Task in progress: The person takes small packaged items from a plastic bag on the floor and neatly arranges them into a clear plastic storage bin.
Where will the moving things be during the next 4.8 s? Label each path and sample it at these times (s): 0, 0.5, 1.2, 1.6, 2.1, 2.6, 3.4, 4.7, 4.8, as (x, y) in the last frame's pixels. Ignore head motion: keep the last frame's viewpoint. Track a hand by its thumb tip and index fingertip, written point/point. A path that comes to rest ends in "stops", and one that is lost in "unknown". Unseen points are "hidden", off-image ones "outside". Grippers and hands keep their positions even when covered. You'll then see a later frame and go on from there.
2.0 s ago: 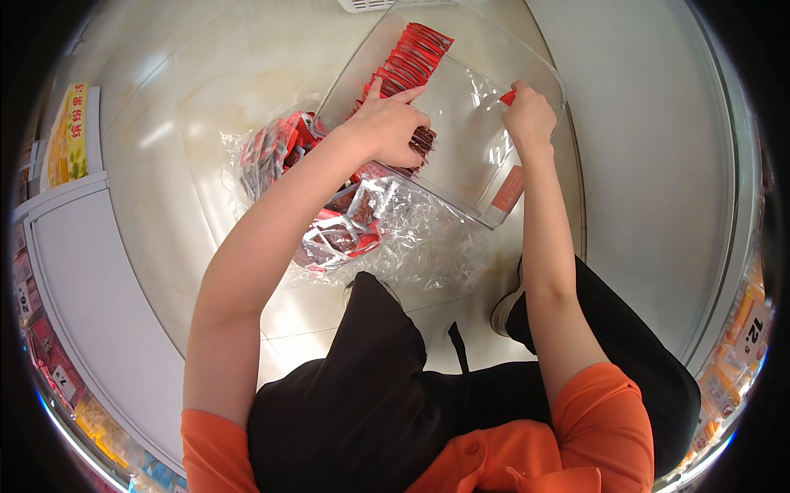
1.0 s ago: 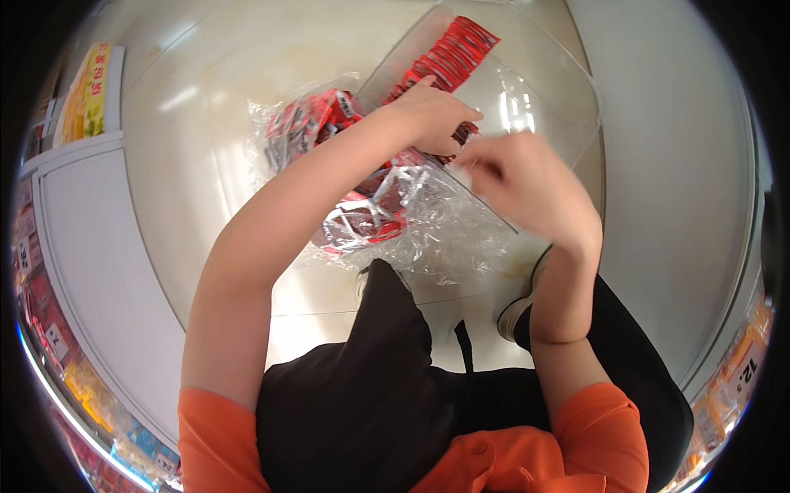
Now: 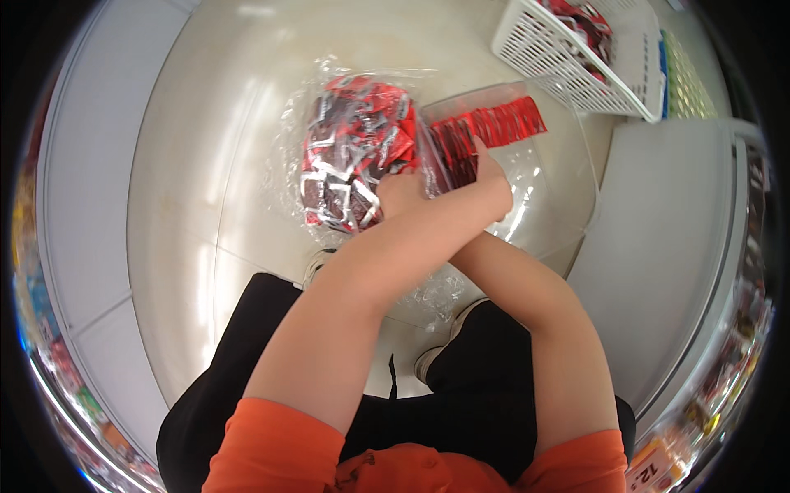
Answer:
handful of red snack packets: hidden hidden (410, 286) (581, 222) (541, 203) (563, 206) stops
left hand: (487, 207)/(481, 182) (481, 204)/(477, 183) (487, 199)/(474, 184) (474, 192)/(474, 181) (472, 193)/(471, 185) (479, 190)/(473, 180) (477, 179)/(472, 171) (476, 196)/(477, 181) (478, 195)/(477, 180)
right hand: (392, 207)/(392, 188) (365, 212)/(369, 187) (377, 278)/(372, 270) (543, 225)/(560, 206) (518, 210)/(539, 179) (524, 208)/(514, 188) (512, 191)/(514, 183) (522, 184)/(526, 166) (523, 193)/(530, 173)

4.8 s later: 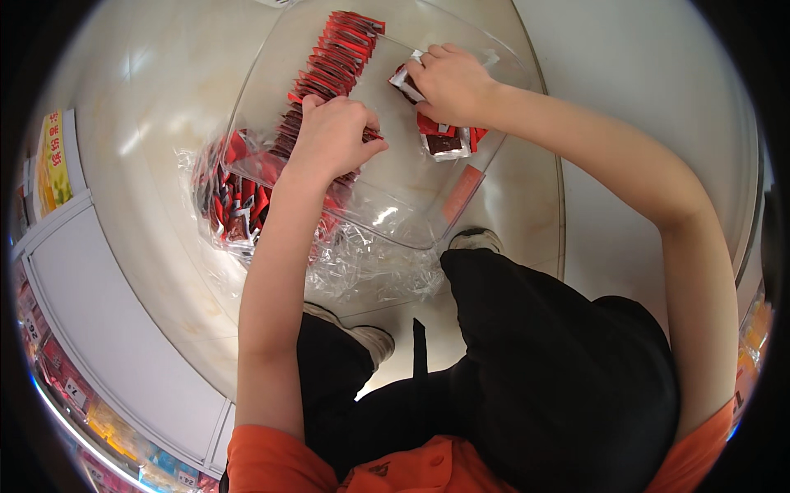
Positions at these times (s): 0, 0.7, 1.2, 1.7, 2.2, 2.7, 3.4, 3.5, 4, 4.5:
red snack packet: hidden (418, 110) (398, 123) (397, 147) (405, 127) (405, 75) hidden hidden hidden hidden
red snack packet: hidden hidden (418, 70) (418, 70) (418, 70) (413, 70) (407, 70) (411, 66) (404, 66) (394, 87)
left hand: (378, 149)/(367, 134) (376, 151)/(367, 134) (374, 152)/(367, 132) (373, 152)/(365, 132) (376, 151)/(370, 135) (378, 132)/(365, 130) (379, 145)/(367, 131) (382, 142)/(370, 128) (376, 130)/(372, 127) (375, 131)/(367, 121)
right hand: (433, 101)/(424, 75) (433, 119)/(441, 105) (418, 138)/(412, 115) (412, 147)/(394, 136) (430, 143)/(429, 137) (423, 83)/(428, 92) (422, 93)/(420, 70) (428, 96)/(424, 71) (423, 67)/(422, 66) (403, 97)/(392, 85)

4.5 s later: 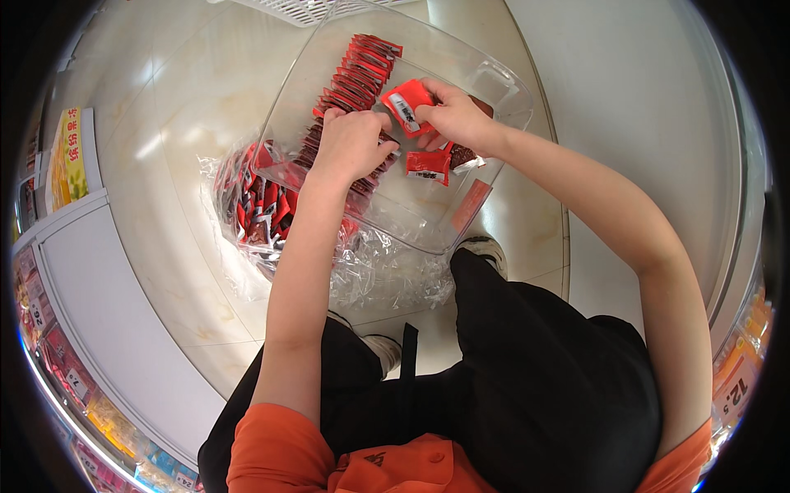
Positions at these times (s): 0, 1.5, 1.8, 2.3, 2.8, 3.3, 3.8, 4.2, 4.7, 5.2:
red snack packet: (409, 106) (396, 125) (395, 142) hidden hidden hidden hidden hidden hidden hidden
red snack packet: hidden (408, 99) (408, 99) (405, 103) (429, 104) (426, 102) (414, 148) (412, 146) (417, 144) (395, 127)
left hand: (391, 147)/(383, 137) (392, 148)/(393, 96) (396, 158)/(392, 131) (401, 154)/(392, 137) (398, 154)/(391, 140) (394, 150)/(385, 140) (398, 159)/(390, 138) (396, 157)/(387, 137) (394, 159)/(387, 137) (389, 152)/(391, 129)
right hand: (416, 116)/(407, 104) (410, 115)/(407, 111) (413, 141)/(407, 137) (423, 132)/(399, 101) (446, 150)/(427, 136) (420, 145)/(418, 135) (427, 174)/(430, 164) (417, 148)/(421, 144) (426, 151)/(419, 134) (411, 134)/(411, 129)

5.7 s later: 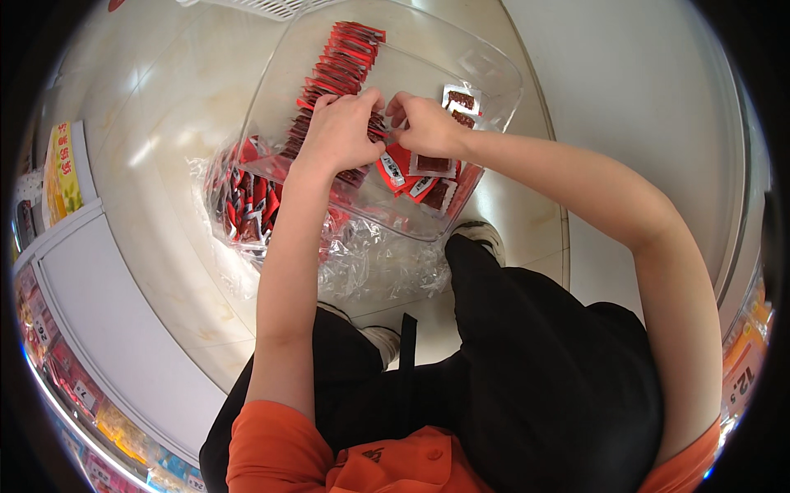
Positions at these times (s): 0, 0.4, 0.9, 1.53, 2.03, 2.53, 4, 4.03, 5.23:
red snack packet: hidden hidden (411, 99) (389, 113) hidden hidden hidden hidden hidden
red snack packet: hidden hidden (452, 122) (452, 122) (416, 114) (387, 103) hidden hidden hidden
red snack packet: hidden hidden (419, 175) (419, 175) (419, 175) (419, 175) (403, 106) (405, 107) (397, 96)
left hand: (375, 142)/(375, 107) (379, 146)/(376, 114) (380, 149)/(375, 119) (380, 146)/(375, 118) (386, 143)/(379, 111) (376, 119)/(373, 86) (383, 99)/(384, 85) (382, 99)/(384, 85) (384, 99)/(379, 98)
right hand: (394, 136)/(389, 113) (406, 179)/(397, 146) (425, 92)/(421, 89) (392, 120)/(383, 113) (431, 126)/(427, 101) (406, 109)/(396, 102) (407, 103)/(410, 91) (410, 106)/(412, 97) (416, 108)/(407, 98)

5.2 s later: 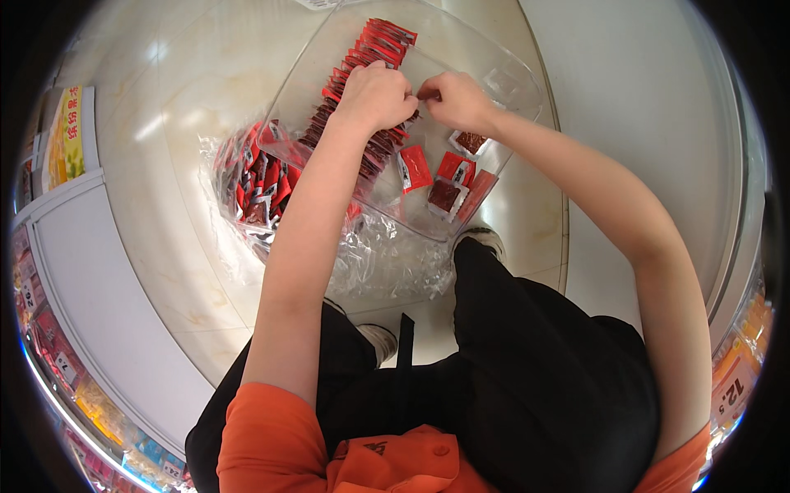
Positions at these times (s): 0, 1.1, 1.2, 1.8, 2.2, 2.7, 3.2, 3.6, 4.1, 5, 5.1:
red snack packet: hidden (490, 67) (488, 56) (440, 80) (425, 103) hidden hidden hidden hidden hidden hidden
red snack packet: (470, 141) (470, 141) (470, 141) (470, 141) (470, 141) (482, 100) (486, 121) (464, 62) (427, 73) hidden hidden
left hand: (405, 101)/(399, 99) (421, 122)/(401, 106) (420, 122)/(399, 107) (415, 113)/(395, 108) (420, 92)/(403, 89) (419, 117)/(416, 112) (409, 139)/(414, 108) (415, 127)/(412, 104) (415, 116)/(406, 107) (419, 115)/(412, 102) (421, 116)/(410, 102)
right hand: (434, 112)/(426, 103) (498, 87)/(499, 78) (495, 80)/(496, 66) (457, 82)/(452, 65) (430, 104)/(424, 99) (482, 135)/(463, 110) (488, 125)/(503, 125) (475, 86)/(477, 80) (459, 78)/(456, 76) (466, 137)/(454, 120) (468, 136)/(457, 121)

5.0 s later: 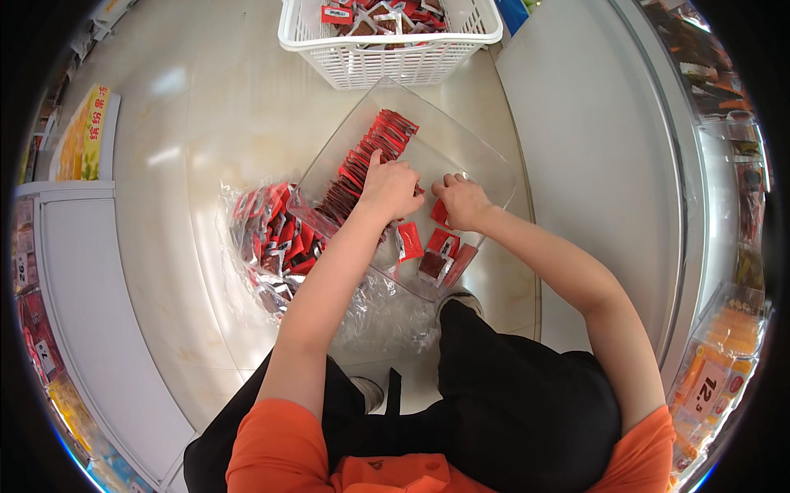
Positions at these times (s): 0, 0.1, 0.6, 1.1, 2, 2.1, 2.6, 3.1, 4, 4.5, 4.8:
red snack packet: (442, 212) (444, 216) (449, 197) (436, 171) (435, 184) (434, 179) (427, 181) (424, 183) hidden hidden hidden
red snack packet: (433, 266) (433, 266) (433, 266) (433, 266) (433, 266) (433, 266) (433, 266) (433, 266) (431, 263) (437, 187) (437, 205)
left hand: (416, 195)/(410, 182) (417, 196)/(409, 182) (423, 194)/(409, 182) (421, 194)/(408, 179) (423, 192)/(414, 152) (423, 193)/(413, 152) (421, 194)/(414, 180) stops
right hand: (453, 215)/(444, 199) (455, 213)/(446, 201) (452, 203)/(452, 198) (452, 168)/(450, 158) (448, 195)/(444, 187) (449, 188)/(444, 181) (427, 192)/(425, 187) (422, 195)/(423, 194) (428, 265)/(437, 248) (441, 200)/(443, 190) (443, 211)/(437, 182)

